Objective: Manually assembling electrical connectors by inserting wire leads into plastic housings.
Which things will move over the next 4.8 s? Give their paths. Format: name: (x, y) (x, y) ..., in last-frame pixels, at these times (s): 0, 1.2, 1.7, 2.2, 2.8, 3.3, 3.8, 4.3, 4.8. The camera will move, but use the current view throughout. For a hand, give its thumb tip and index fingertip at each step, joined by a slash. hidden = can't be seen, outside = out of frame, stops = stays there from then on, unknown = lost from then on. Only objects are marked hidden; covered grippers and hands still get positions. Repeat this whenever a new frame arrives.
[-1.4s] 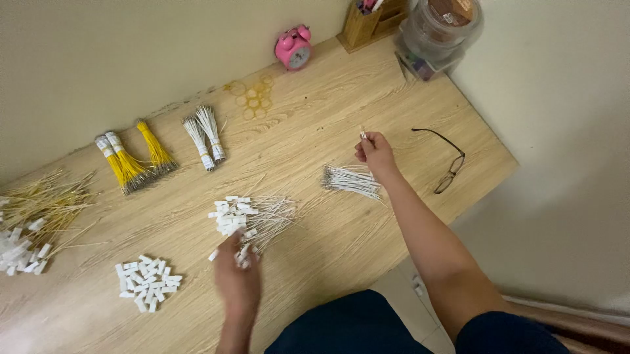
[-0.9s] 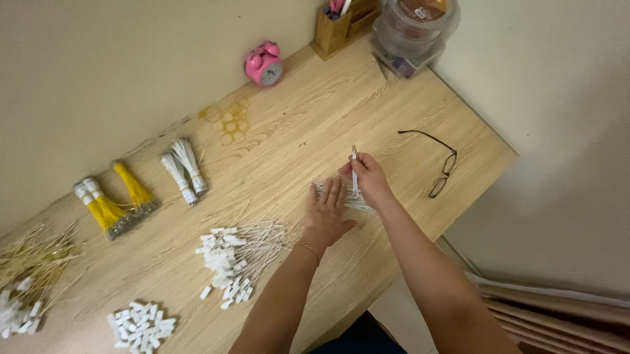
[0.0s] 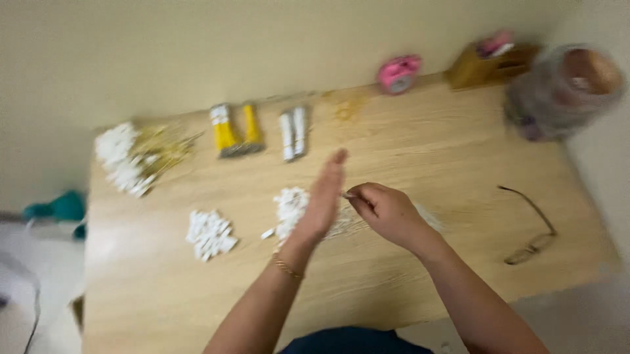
small bunch of white wires: (351, 196) (342, 207) (337, 200) (337, 204) (329, 208) (324, 210) (324, 206) (324, 201) (325, 192)
white plastic connector housing: hidden hidden (288, 208) (299, 205) (298, 203) (301, 205) (303, 204) hidden hidden
left hand: (336, 167)/(340, 151) (237, 234)/(230, 232) (291, 214)/(290, 196) (288, 205)/(292, 192) (290, 206)/(289, 195) (292, 207)/(291, 199) (301, 208)/(297, 200) (278, 214)/(262, 207) (255, 233)/(247, 235)
right hand: (355, 201)/(355, 201) (333, 212)/(333, 210) (324, 210)/(324, 209) (321, 211)/(318, 205) (317, 214)/(320, 206) (312, 215)/(313, 206) (317, 212)/(320, 204) (320, 208)/(321, 205) (321, 197)/(322, 192)

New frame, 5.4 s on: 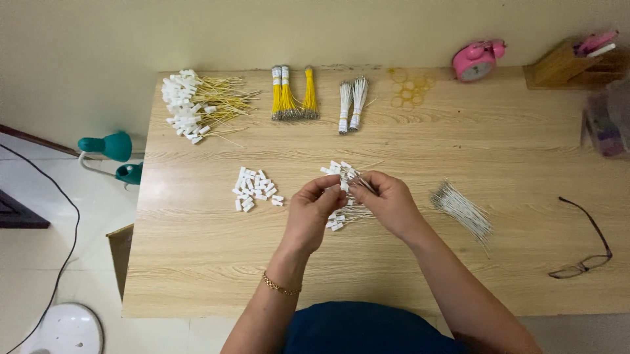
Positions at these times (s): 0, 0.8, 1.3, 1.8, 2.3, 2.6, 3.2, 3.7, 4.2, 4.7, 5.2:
small bunch of white wires: (365, 184) (369, 179) (366, 180) (367, 182) (360, 180) (357, 185) (353, 186) (356, 185) (365, 185) stops
white plastic connector housing: hidden hidden hidden hidden hidden hidden hidden (301, 187) (341, 181) stops
left hand: (337, 189)/(339, 180) (325, 185)/(334, 173) (340, 190)/(345, 178) (333, 187)/(338, 177) (330, 184)/(338, 177) (334, 187)/(340, 182) (281, 200)/(266, 197) (303, 192)/(300, 185) (335, 183)/(340, 176) (325, 177)/(330, 180) (328, 179)/(332, 181)

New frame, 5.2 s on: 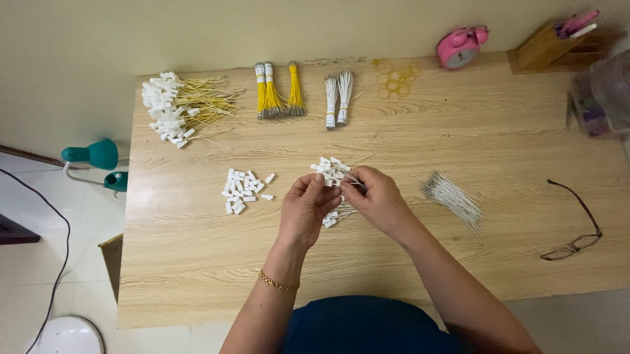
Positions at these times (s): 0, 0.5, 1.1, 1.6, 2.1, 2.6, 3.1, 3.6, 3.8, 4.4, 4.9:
white plastic connector housing: (267, 197) (267, 197) (270, 197) (273, 197) (331, 174) (327, 173) (326, 175) (329, 176) (330, 177) (334, 181) hidden
left hand: (317, 177)/(322, 178) (319, 180)/(321, 184) (273, 199)/(266, 187) (277, 199)/(272, 195) (327, 175)/(330, 168) (315, 172)/(322, 165) (315, 172)/(322, 169) (319, 175)/(321, 172) (321, 176)/(323, 174) (328, 181)/(330, 180) (273, 182)/(266, 171)

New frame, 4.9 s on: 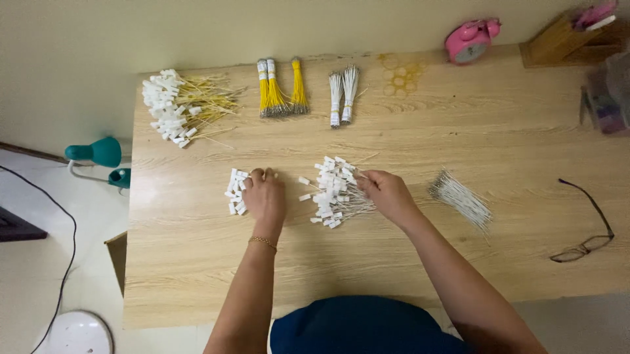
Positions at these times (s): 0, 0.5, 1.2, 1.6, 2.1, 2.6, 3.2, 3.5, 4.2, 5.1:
small bunch of white wires: (361, 176) (356, 179) (365, 178) (362, 179) (360, 179) (351, 182) (356, 171) (353, 173) (357, 183) (350, 186)
white plastic connector housing: (273, 175) (320, 176) (332, 177) (328, 179) (333, 180) (334, 183) hidden hidden hidden hidden
white plastic connector housing: hidden hidden hidden hidden hidden hidden hidden (293, 173) (337, 178) (334, 180)
left hand: (277, 182)/(270, 171) (322, 179)/(323, 172) (333, 182)/(333, 171) (327, 184)/(331, 175) (330, 184)/(331, 176) (332, 185)/(335, 180) (262, 192)/(265, 187) (298, 176)/(298, 167) (333, 178)/(338, 179) (324, 171)/(328, 181)
right hand: (358, 180)/(356, 178) (349, 185)/(347, 181) (349, 183)/(350, 181) (350, 184)/(352, 180) (349, 185)/(349, 182) (345, 185)/(348, 187) (352, 177)/(349, 171) (350, 179)/(350, 179) (347, 184)/(348, 181) (343, 186)/(346, 182)

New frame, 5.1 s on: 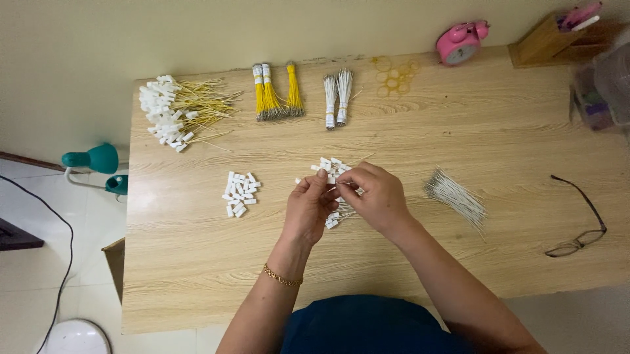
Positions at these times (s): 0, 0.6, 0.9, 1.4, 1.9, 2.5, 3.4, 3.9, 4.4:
left hand: (319, 172)/(324, 181) (320, 174)/(324, 179) (285, 181)/(273, 171) (255, 192)/(258, 186) (258, 179)/(248, 172) (319, 187)/(315, 178) (327, 190)/(325, 180) (332, 192)/(330, 180) (334, 192)/(331, 179)

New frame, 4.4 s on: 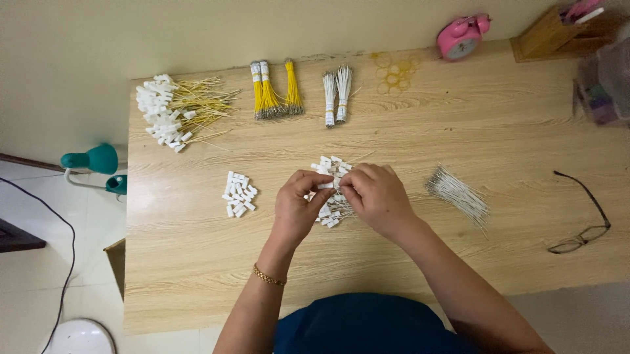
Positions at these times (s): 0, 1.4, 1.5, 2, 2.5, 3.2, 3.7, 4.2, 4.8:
small bunch of white wires: hidden hidden hidden (471, 151) (471, 152) (461, 168) (457, 141) (361, 167) (362, 177)
left hand: (334, 191)/(332, 179) (315, 203)/(312, 192) (311, 205)/(307, 195) (333, 220)/(332, 216) (352, 222)/(356, 208) (348, 227)/(353, 213) (256, 200)/(255, 195) (258, 192)/(248, 188) (280, 181)/(280, 174)
right hand: (343, 189)/(348, 185) (446, 185)/(450, 184) (447, 185)/(446, 184) (472, 154)/(476, 151) (472, 158)/(469, 158) (461, 177)/(468, 173) (451, 149)/(456, 151) (356, 180)/(348, 181) (351, 186)/(348, 182)

